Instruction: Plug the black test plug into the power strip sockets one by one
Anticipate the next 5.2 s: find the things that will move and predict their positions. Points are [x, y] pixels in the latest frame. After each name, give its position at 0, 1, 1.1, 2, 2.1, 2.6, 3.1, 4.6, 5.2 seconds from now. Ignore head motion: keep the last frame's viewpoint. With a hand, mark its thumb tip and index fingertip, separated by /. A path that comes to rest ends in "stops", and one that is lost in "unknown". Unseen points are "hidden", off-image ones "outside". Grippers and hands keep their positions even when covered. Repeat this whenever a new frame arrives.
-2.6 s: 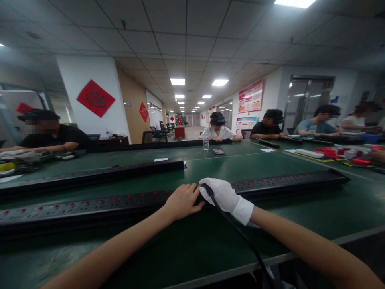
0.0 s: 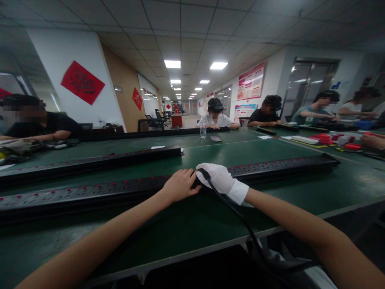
left hand: [200, 186]/[198, 176] [203, 187]/[199, 174] [202, 187]/[199, 173] [203, 186]/[198, 174] [202, 185]/[198, 174] [201, 185]/[198, 175] [201, 184]/[198, 174] [198, 177]/[198, 172] [197, 177]/[199, 172]

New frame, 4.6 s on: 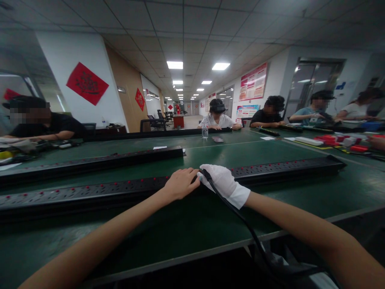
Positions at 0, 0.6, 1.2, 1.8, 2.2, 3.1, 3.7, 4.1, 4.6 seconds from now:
right hand: [202, 176]/[201, 168] [202, 175]/[202, 170] [202, 174]/[201, 171] [203, 176]/[198, 165] [201, 177]/[198, 173] [202, 177]/[199, 176] [203, 176]/[199, 168] [201, 176]/[198, 171] [202, 176]/[201, 174]

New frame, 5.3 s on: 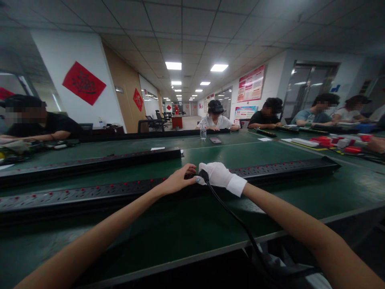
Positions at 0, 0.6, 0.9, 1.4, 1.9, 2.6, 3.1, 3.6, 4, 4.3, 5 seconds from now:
black test plug with cable: [204, 175] [205, 176] [216, 173] [225, 155] [204, 170] [205, 175] stops
left hand: [198, 179]/[198, 168] [198, 184]/[197, 171] [201, 188]/[199, 171] [201, 189]/[200, 173] [202, 189]/[196, 178] stops
right hand: [197, 179]/[202, 171] [198, 178]/[202, 171] [209, 176]/[214, 173] [218, 150]/[215, 158] [198, 170]/[195, 165] [198, 173]/[199, 170] stops

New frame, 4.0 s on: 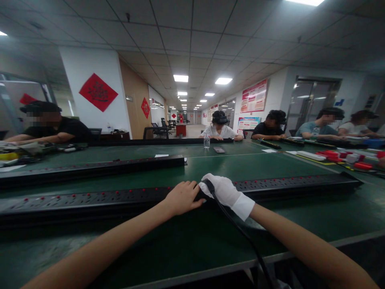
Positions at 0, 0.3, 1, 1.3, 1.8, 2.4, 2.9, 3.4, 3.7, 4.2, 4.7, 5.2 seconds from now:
black test plug with cable: [209, 185] [209, 185] [209, 185] [209, 185] [209, 185] [209, 187] [209, 187] [208, 187] [210, 187] [217, 186] [230, 159] [205, 180]
left hand: [204, 200]/[199, 191] [204, 200]/[199, 190] [204, 200]/[199, 190] [204, 200]/[199, 191] [204, 200]/[202, 183] [204, 200]/[203, 177] [205, 200]/[203, 177] [204, 199]/[200, 178] [205, 199]/[198, 178] [206, 200]/[197, 187] stops
right hand: [202, 185]/[204, 181] [202, 183]/[204, 180] [202, 183]/[204, 181] [202, 183]/[203, 180] [202, 185]/[203, 180] [202, 187]/[204, 184] [202, 187]/[203, 183] [203, 187]/[205, 184] [205, 185]/[205, 183] [212, 185]/[214, 183] [221, 157]/[216, 162] [200, 181]/[200, 182]

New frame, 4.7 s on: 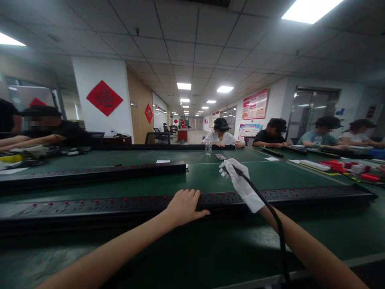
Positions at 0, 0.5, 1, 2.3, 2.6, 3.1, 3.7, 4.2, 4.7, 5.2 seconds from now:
black test plug with cable: [233, 169] [208, 190] [206, 199] [208, 198] [212, 196] [219, 194] [220, 194] [219, 194] [219, 193] [217, 187]
long black power strip: [189, 205] [189, 206] [189, 207] [191, 205] [193, 205] [197, 203] stops
left hand: [209, 212]/[200, 196] [209, 212]/[198, 198] [208, 212]/[197, 201] [208, 208]/[193, 199] [213, 207]/[197, 197] [219, 204]/[204, 195] [212, 208]/[206, 187] [213, 209]/[204, 189] stops
right hand: [225, 166]/[220, 171] [202, 190]/[203, 192] [200, 194]/[201, 189] [202, 195]/[207, 195] [206, 193]/[212, 193] [213, 191]/[218, 191] [213, 190]/[218, 190] [212, 189]/[217, 190] [213, 188]/[216, 188] [211, 183]/[207, 181]

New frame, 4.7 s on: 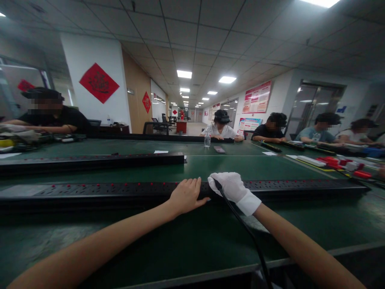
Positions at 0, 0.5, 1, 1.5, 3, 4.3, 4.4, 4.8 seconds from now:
black test plug with cable: [217, 185] [216, 178] [206, 178] [209, 180] [204, 183] stops
left hand: [210, 199]/[202, 179] [210, 199]/[202, 180] [209, 199]/[200, 185] [209, 198]/[200, 184] [205, 198]/[194, 187] stops
right hand: [212, 179]/[214, 180] [209, 174]/[205, 172] [201, 177]/[200, 176] [202, 177]/[200, 172] [198, 179]/[197, 172] [199, 184]/[198, 180] stops

